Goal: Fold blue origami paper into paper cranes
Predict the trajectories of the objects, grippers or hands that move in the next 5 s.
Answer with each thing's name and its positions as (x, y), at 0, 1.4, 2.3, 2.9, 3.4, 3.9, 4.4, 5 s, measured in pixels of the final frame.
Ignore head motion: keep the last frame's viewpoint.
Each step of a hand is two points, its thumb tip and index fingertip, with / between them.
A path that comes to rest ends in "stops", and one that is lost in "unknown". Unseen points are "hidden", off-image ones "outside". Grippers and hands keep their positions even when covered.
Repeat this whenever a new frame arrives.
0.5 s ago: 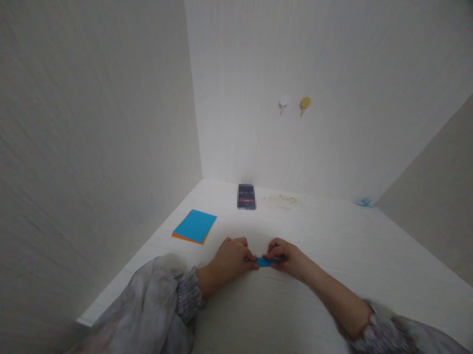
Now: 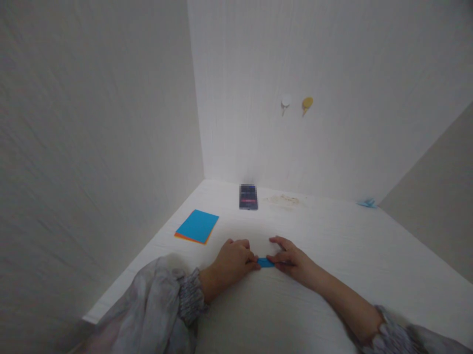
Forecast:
partly folded blue paper crane: (265, 263) (270, 250) (264, 247) (263, 246) (263, 248) (263, 243) (266, 246) (266, 246)
left hand: (261, 267)/(258, 264) (264, 254)/(262, 248) (263, 249)/(261, 243) (261, 246)/(261, 244) (261, 249)/(260, 244) (262, 246)/(258, 245) (265, 246)/(260, 246) (266, 244)/(262, 243)
right hand: (273, 264)/(268, 265) (273, 258)/(271, 240) (266, 251)/(264, 248) (264, 251)/(267, 248) (266, 253)/(268, 251) (267, 251)/(267, 250) (267, 251)/(269, 252) (270, 248)/(268, 246)

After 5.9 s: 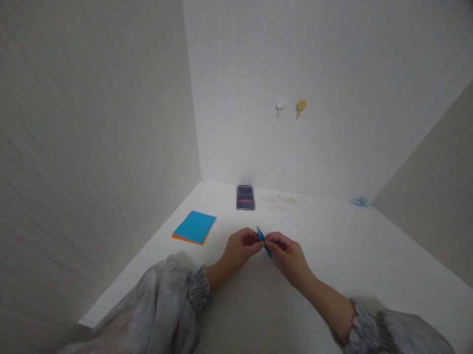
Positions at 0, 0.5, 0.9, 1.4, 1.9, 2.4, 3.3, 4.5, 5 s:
partly folded blue paper crane: (264, 242) (264, 239) (264, 240) (264, 241) (266, 243) (266, 245) (263, 250) (262, 259) (264, 262)
left hand: (265, 244)/(260, 240) (266, 242)/(261, 241) (266, 241)/(264, 240) (264, 242)/(263, 239) (265, 243)/(261, 237) (266, 244)/(255, 234) (267, 247)/(263, 245) (269, 252)/(266, 253) (271, 256)/(271, 256)

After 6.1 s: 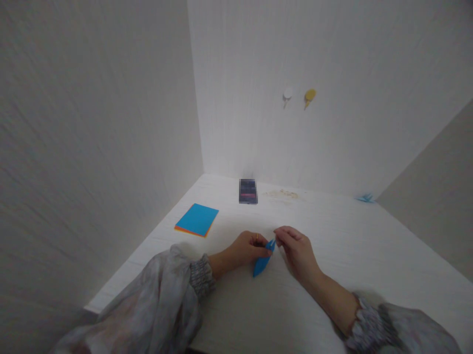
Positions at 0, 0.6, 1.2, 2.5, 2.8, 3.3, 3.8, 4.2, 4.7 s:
left hand: (274, 254)/(270, 253) (271, 248)/(266, 250) (269, 247)/(264, 249) (271, 250)/(260, 250) (271, 251)/(260, 250) (273, 249)/(264, 249) (277, 255)/(265, 252) (271, 247)/(263, 248) (272, 249)/(262, 248)
right hand: (279, 229)/(279, 234) (271, 235)/(271, 238) (266, 240)/(270, 244) (267, 242)/(270, 247) (267, 240)/(270, 244) (269, 238)/(273, 243) (275, 232)/(281, 240) (266, 238)/(266, 238) (268, 236)/(269, 240)

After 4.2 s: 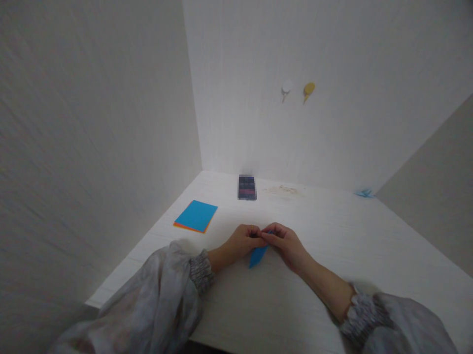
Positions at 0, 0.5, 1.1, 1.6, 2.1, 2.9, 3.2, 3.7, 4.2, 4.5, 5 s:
partly folded blue paper crane: (259, 253) (260, 251) (259, 252) (260, 248) (260, 246) (262, 239) (261, 239) (263, 237) (261, 236) (264, 233) (266, 233)
left hand: (271, 242)/(263, 243) (271, 243)/(261, 243) (271, 242)/(260, 243) (271, 236)/(265, 238) (268, 236)/(262, 239) (267, 233)/(251, 221) (265, 234)/(249, 222) (262, 225)/(255, 223) (262, 227)/(261, 227) (260, 227)/(262, 228) (264, 235)/(263, 227)
right hand: (265, 233)/(266, 233) (267, 231)/(269, 235) (268, 233)/(268, 236) (270, 229)/(270, 232) (280, 218)/(280, 225) (265, 238)/(268, 241) (263, 238)/(266, 241) (268, 230)/(267, 230) (264, 239)/(261, 231) (268, 231)/(263, 232) (270, 230)/(267, 236)

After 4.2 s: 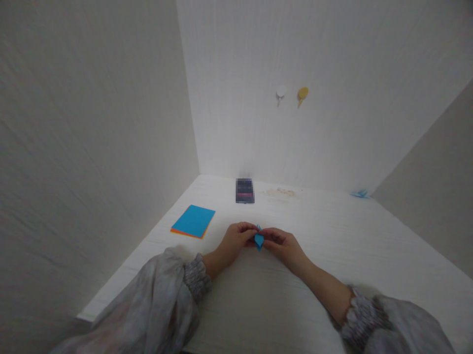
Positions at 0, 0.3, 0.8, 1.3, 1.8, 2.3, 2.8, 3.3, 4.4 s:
left hand: (259, 230)/(259, 230) (258, 230)/(260, 231) (262, 238)/(261, 230) (262, 236)/(260, 230) (263, 240)/(251, 230) (263, 238)/(249, 227) (264, 236)/(261, 232) (263, 235)/(261, 231) (262, 236)/(257, 231)
right hand: (262, 242)/(259, 234) (265, 234)/(261, 235) (267, 232)/(265, 239) (268, 236)/(263, 233) (264, 238)/(270, 230) (266, 237)/(264, 233) (265, 236)/(265, 235) stops

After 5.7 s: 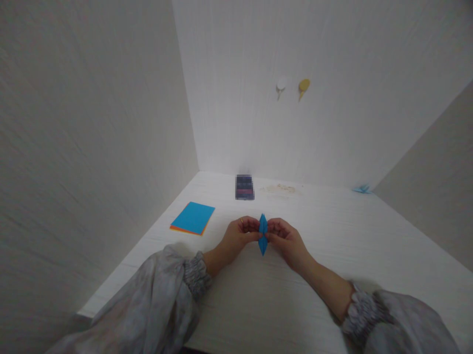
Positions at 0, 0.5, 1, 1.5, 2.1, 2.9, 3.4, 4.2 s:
left hand: (265, 236)/(260, 227) (264, 235)/(261, 228) (263, 235)/(261, 231) (262, 235)/(261, 230) (265, 236)/(256, 226) (265, 235)/(248, 222) stops
right hand: (266, 234)/(267, 226) (266, 234)/(267, 230) (267, 237)/(267, 234) (270, 233)/(267, 234) (264, 234)/(269, 231) (265, 235)/(266, 238) stops

